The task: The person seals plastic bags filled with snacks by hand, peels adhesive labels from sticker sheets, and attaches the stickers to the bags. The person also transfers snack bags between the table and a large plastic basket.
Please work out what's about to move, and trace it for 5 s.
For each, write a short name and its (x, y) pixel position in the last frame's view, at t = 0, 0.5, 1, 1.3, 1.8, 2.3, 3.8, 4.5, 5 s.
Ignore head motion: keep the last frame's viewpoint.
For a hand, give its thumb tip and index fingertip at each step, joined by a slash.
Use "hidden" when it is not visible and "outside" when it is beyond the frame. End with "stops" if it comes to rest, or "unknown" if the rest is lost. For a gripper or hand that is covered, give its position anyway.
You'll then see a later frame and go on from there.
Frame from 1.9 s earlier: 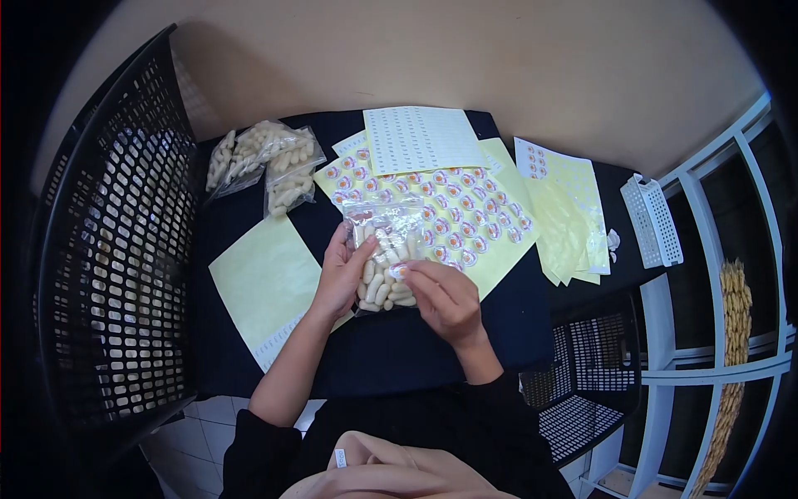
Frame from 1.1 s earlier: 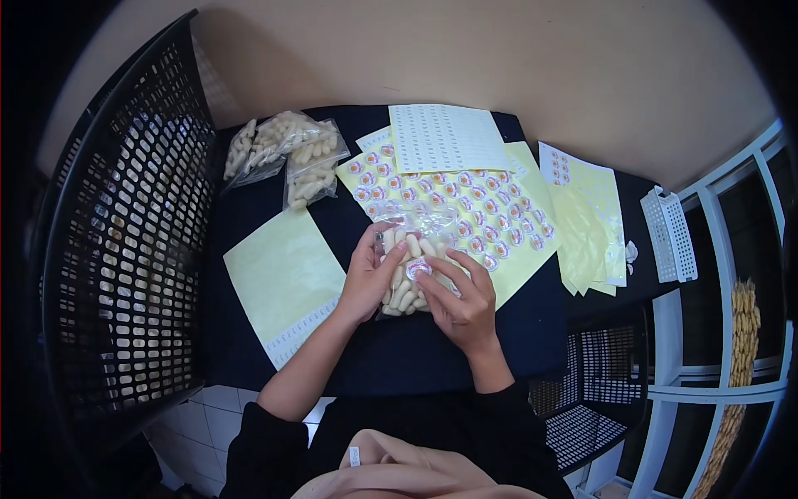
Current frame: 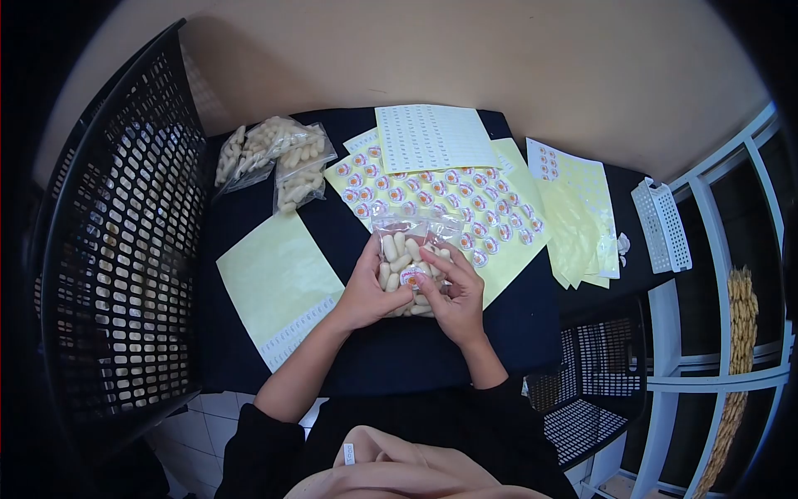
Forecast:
clear bag of white snacks: (411, 267) (382, 272) (232, 219) (248, 219) (258, 216) (266, 212) (357, 337) (365, 328) (370, 329)
round pink and orange sticker: (414, 278) (404, 267) hidden hidden hidden hidden (365, 336) (371, 328) (382, 330)
small white label: hidden hidden hidden hidden hidden (328, 306) (387, 284) (398, 278) (404, 279)
left hand: (414, 285)/(403, 228) (399, 260)/(392, 219) (217, 209)/(232, 183) (241, 215)/(251, 188) (252, 214)/(259, 191) (256, 212)/(264, 191) (380, 324)/(405, 297) (385, 313)/(403, 288) (370, 303)/(386, 271)
right hand: (418, 278)/(422, 249) (404, 274)/(410, 238) (336, 307)/(318, 270) (337, 313)/(324, 282) (335, 310)/(326, 296) (335, 305)/(334, 299) (401, 289)/(402, 281) (402, 284)/(411, 232) (413, 288)/(424, 240)

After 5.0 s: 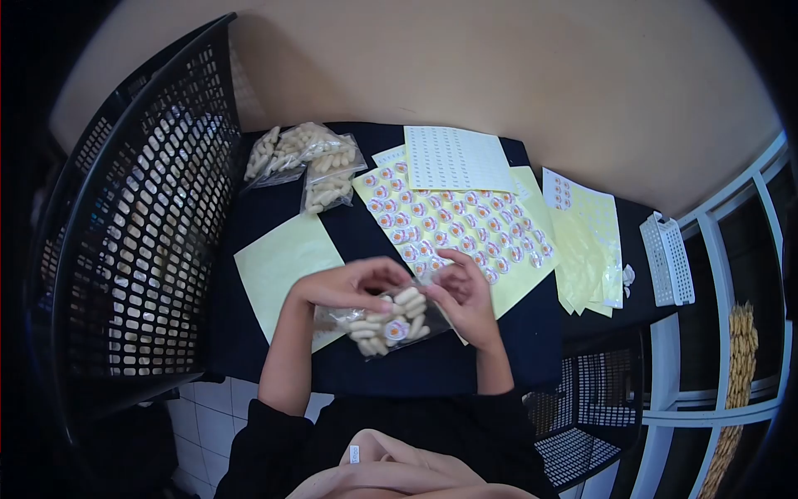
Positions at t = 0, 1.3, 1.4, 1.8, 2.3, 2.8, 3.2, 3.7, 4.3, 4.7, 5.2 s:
clear bag of white snacks: (393, 319) (534, 420) (534, 420) (534, 420) hidden hidden hidden hidden hidden hidden hidden
clear bag of white snacks: (329, 190) (339, 192) (338, 193) (349, 204) (401, 240) (395, 281) stops
left hand: (388, 304)/(405, 277) (329, 210)/(314, 199) (325, 208)/(312, 198) (315, 211)/(319, 202) (370, 238)/(375, 211) (392, 244)/(390, 238) (392, 246)/(390, 241) (391, 247)/(390, 240) (396, 251)/(385, 222) (397, 248)/(382, 216) (395, 249)/(378, 217)
right hand: (429, 295)/(443, 251) (593, 381)/(599, 385) (599, 357)/(608, 362) (485, 264)/(487, 254) (427, 247)/(428, 223) (416, 245)/(414, 241) (409, 249)/(413, 243) (410, 248)/(412, 244) (407, 254)/(412, 249) (406, 248)/(420, 224) (404, 249)/(420, 230)

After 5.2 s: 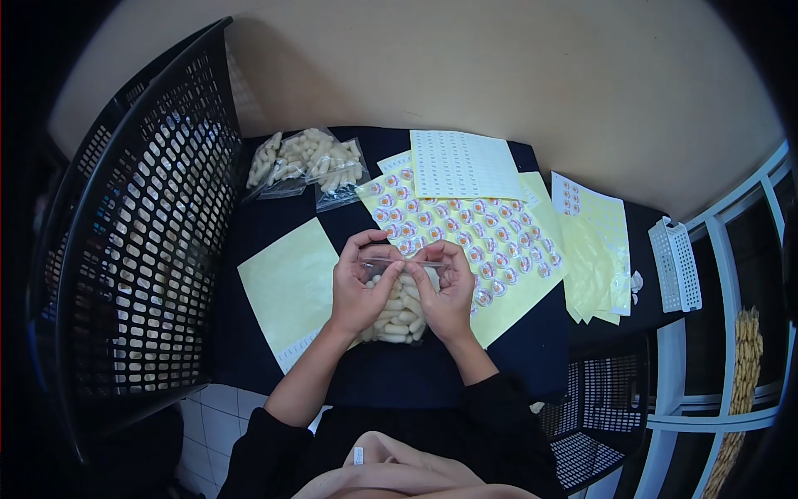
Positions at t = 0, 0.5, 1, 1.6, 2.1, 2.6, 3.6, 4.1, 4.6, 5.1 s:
clear bag of white snacks: (397, 302) (398, 298) (400, 295) (400, 290) (400, 295) (397, 301) (398, 292) (400, 293) (404, 256) (333, 234)
left hand: (400, 265)/(383, 232) (398, 262)/(369, 221) (391, 257)/(363, 217) (378, 249)/(352, 211) (382, 253)/(352, 203) (392, 262)/(373, 220) (379, 256)/(350, 211) (380, 258)/(346, 209) (398, 269)/(393, 232) (314, 220)/(340, 208)
right hand: (410, 265)/(426, 245) (419, 262)/(440, 237) (426, 259)/(446, 239) (430, 257)/(454, 240) (433, 258)/(451, 241) (409, 269)/(412, 260) (434, 262)/(439, 254) (432, 259)/(439, 241) (475, 244)/(484, 225) (445, 309)/(454, 299)

